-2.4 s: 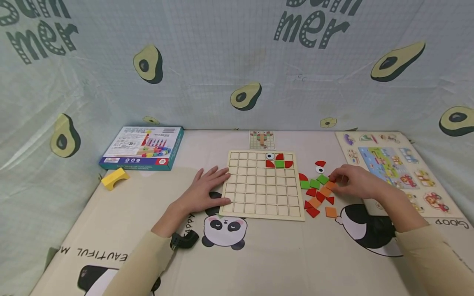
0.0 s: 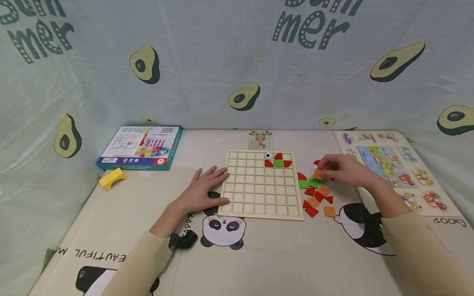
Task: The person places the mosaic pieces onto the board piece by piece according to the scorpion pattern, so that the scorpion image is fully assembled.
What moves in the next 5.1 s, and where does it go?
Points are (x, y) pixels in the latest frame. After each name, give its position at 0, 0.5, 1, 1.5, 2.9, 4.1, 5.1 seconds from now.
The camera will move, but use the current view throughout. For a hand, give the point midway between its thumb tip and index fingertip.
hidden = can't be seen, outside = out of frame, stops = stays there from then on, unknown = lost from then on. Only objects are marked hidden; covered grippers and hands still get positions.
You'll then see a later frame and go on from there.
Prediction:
orange square tile: (318, 174) (295, 165) (282, 160) (270, 160) (260, 162) stops
right hand: (315, 174) (292, 164) (277, 159) (266, 158) (255, 162) (257, 161) (287, 159)

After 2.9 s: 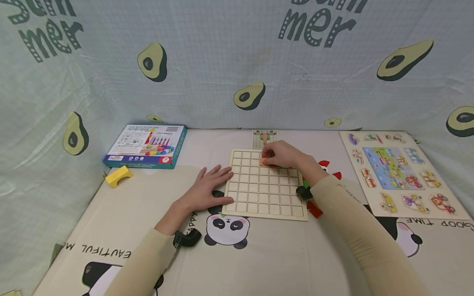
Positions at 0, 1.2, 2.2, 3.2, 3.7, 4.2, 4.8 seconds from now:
right hand: (259, 161) (261, 161) (292, 159) (317, 165) (323, 169) (331, 175) (332, 179)

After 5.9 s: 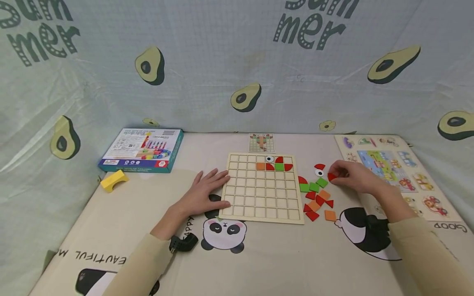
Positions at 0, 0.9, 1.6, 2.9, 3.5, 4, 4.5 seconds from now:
red quarter-circle tile: (332, 176) (307, 160) (277, 160) (251, 165) stops
right hand: (327, 178) (303, 161) (273, 160) (246, 164) (248, 163) (254, 158) (269, 154)

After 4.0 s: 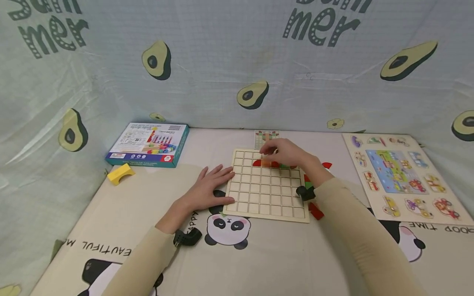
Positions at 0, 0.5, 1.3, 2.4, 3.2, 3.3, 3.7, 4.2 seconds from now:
white round eye tile: (326, 172) (326, 172) (326, 172) (326, 172) (324, 170) (323, 170) (313, 164) (289, 156)
right hand: (259, 157) (275, 153) (308, 160) (320, 172) (319, 170) (318, 169) (309, 164) (286, 155)

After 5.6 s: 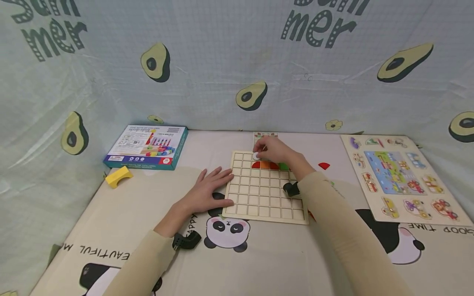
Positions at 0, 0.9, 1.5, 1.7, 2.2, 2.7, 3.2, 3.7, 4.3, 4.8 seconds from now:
green square tile: (328, 183) (328, 183) (328, 183) (328, 183) (328, 183) (328, 183) (328, 183) (327, 183) (328, 182) (321, 174)
right hand: (252, 155) (251, 157) (259, 154) (267, 154) (287, 158) (305, 169) (318, 179) (322, 183) (324, 182) (318, 172)

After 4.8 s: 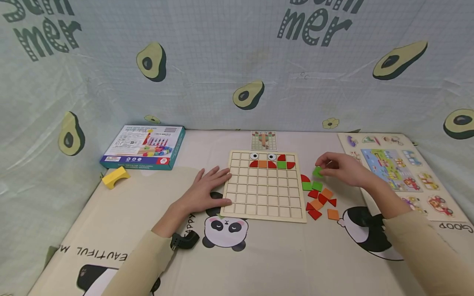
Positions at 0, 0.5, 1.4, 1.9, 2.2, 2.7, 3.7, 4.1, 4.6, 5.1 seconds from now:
green square tile: (318, 172) (298, 165) (258, 159) (246, 160) stops
right hand: (315, 170) (294, 163) (254, 157) (242, 157) (241, 159) (239, 160) (248, 159) (261, 163) (285, 162) (309, 159)

